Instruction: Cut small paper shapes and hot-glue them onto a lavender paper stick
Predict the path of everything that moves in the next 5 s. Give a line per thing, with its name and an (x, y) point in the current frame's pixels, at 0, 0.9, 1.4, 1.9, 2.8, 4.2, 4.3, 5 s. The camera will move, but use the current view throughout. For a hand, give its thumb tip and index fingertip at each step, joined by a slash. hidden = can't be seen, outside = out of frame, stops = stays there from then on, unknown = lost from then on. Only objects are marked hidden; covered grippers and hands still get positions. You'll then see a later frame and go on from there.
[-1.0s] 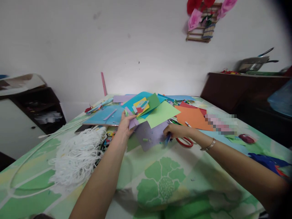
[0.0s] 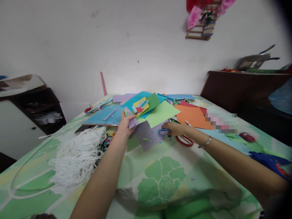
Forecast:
stack of colored paper sheets: (149, 109) (148, 109) (148, 109) (149, 109) (153, 107) (165, 131) (167, 132) (168, 135)
blue and lavender paper strips: (164, 132) (163, 132) (163, 138) (143, 138) (176, 122) (189, 119) (189, 119) (172, 128)
left hand: (137, 116)/(129, 106) (137, 115)/(128, 106) (138, 115)/(129, 106) (138, 115)/(130, 106) (140, 116)/(133, 106) (149, 132)/(143, 123) (150, 135)/(145, 125) (144, 130)/(145, 129)
right hand: (171, 134)/(164, 134) (169, 136)/(161, 133) (169, 139)/(164, 138) (147, 144)/(144, 138) (178, 129)/(174, 130) (191, 123)/(188, 125) (195, 123)/(192, 124) (166, 128)/(165, 124)

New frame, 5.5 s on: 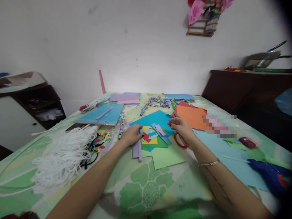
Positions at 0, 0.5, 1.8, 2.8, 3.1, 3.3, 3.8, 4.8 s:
red and yellow scissors: (182, 137) (182, 137) (182, 137) (182, 137) (182, 137) (182, 137) (182, 137) (173, 136)
tiny paper scrap: (141, 131) (151, 131) (155, 135) (156, 134) (156, 136) (155, 136) (153, 131) (150, 127)
left hand: (142, 135)/(144, 128) (151, 132)/(149, 127) (157, 136)/(152, 129) (158, 138)/(154, 132) (156, 139)/(152, 131) (155, 137)/(151, 130) (154, 131)/(150, 130) (150, 128)/(148, 127)
right hand: (171, 125)/(169, 122) (161, 134)/(156, 130) (157, 135)/(158, 131) (155, 135)/(158, 135) (156, 136)/(158, 136) (157, 135)/(159, 136) (166, 129)/(166, 130) unknown

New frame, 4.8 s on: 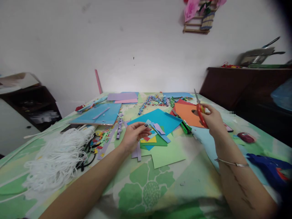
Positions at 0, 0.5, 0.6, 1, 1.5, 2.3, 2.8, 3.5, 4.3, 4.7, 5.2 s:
red and yellow scissors: (173, 133) (162, 133) (160, 133) (154, 136) (153, 136) (155, 133) (153, 131) (163, 129) (162, 129) (161, 133) (157, 133)
tiny paper scrap: (148, 125) (147, 123) (146, 122) (147, 121) (148, 121) (146, 124) (155, 134) (158, 137) (158, 137) (152, 130) (149, 125)
left hand: (149, 125)/(146, 125) (147, 124)/(145, 122) (146, 123)/(144, 122) (147, 124)/(145, 123) (147, 124)/(146, 124) (147, 125)/(144, 123) (154, 135)/(151, 136) (156, 139)/(160, 138) (159, 138)/(156, 138) (154, 131)/(151, 131) (150, 127)/(146, 127)

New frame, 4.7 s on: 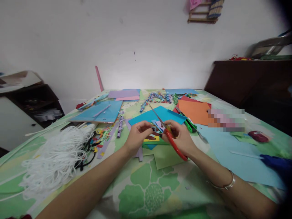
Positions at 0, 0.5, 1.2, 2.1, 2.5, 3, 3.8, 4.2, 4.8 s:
red and yellow scissors: (167, 132) (163, 134) (163, 135) (163, 135) (166, 132) (166, 130) (166, 132) (170, 125) (171, 125)
tiny paper scrap: (155, 128) (151, 123) (150, 123) (148, 123) (151, 123) (152, 123) (152, 124) (162, 130) (161, 132)
left hand: (157, 129)/(154, 130) (152, 125)/(148, 125) (151, 124)/(149, 124) (150, 124)/(148, 124) (150, 123)/(149, 123) (151, 124)/(149, 122) (150, 126)/(151, 123) (159, 132)/(162, 128) (158, 131)/(161, 129)
right hand: (161, 137)/(162, 127) (160, 139)/(160, 130) (161, 138)/(160, 130) (161, 138)/(160, 130) (163, 134)/(164, 127) (162, 134)/(163, 127) (160, 135)/(162, 129) (164, 129)/(162, 124) (165, 133)/(164, 124)

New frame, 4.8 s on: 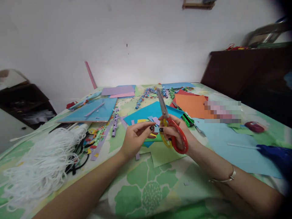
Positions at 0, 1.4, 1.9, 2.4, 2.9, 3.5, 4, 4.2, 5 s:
red and yellow scissors: (167, 121) (159, 131) stops
tiny paper scrap: (156, 128) (145, 120) (144, 120) stops
left hand: (154, 128)/(157, 126) (146, 120)/(144, 120) (145, 121)/(144, 120) (144, 121)/(143, 119) (144, 121)/(142, 118) (142, 119)/(140, 117) (144, 120)/(141, 117) stops
right hand: (161, 130)/(160, 120) (157, 135)/(156, 125) (158, 135)/(157, 126) (158, 136)/(156, 126) (159, 136)/(157, 127) (156, 134)/(158, 126) stops

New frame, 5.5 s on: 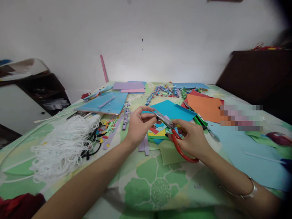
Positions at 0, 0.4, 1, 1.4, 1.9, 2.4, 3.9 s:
left hand: (160, 118)/(154, 111) (159, 116)/(152, 110) (155, 115)/(150, 109) (154, 115)/(149, 109) (155, 115)/(150, 109) (158, 116)/(152, 109) (155, 114)/(148, 108)
right hand: (169, 134)/(170, 126) (170, 134)/(171, 127) (170, 134)/(171, 126) (171, 133)/(171, 126) (169, 135)/(170, 126) (167, 139)/(169, 132) (166, 140)/(168, 131)

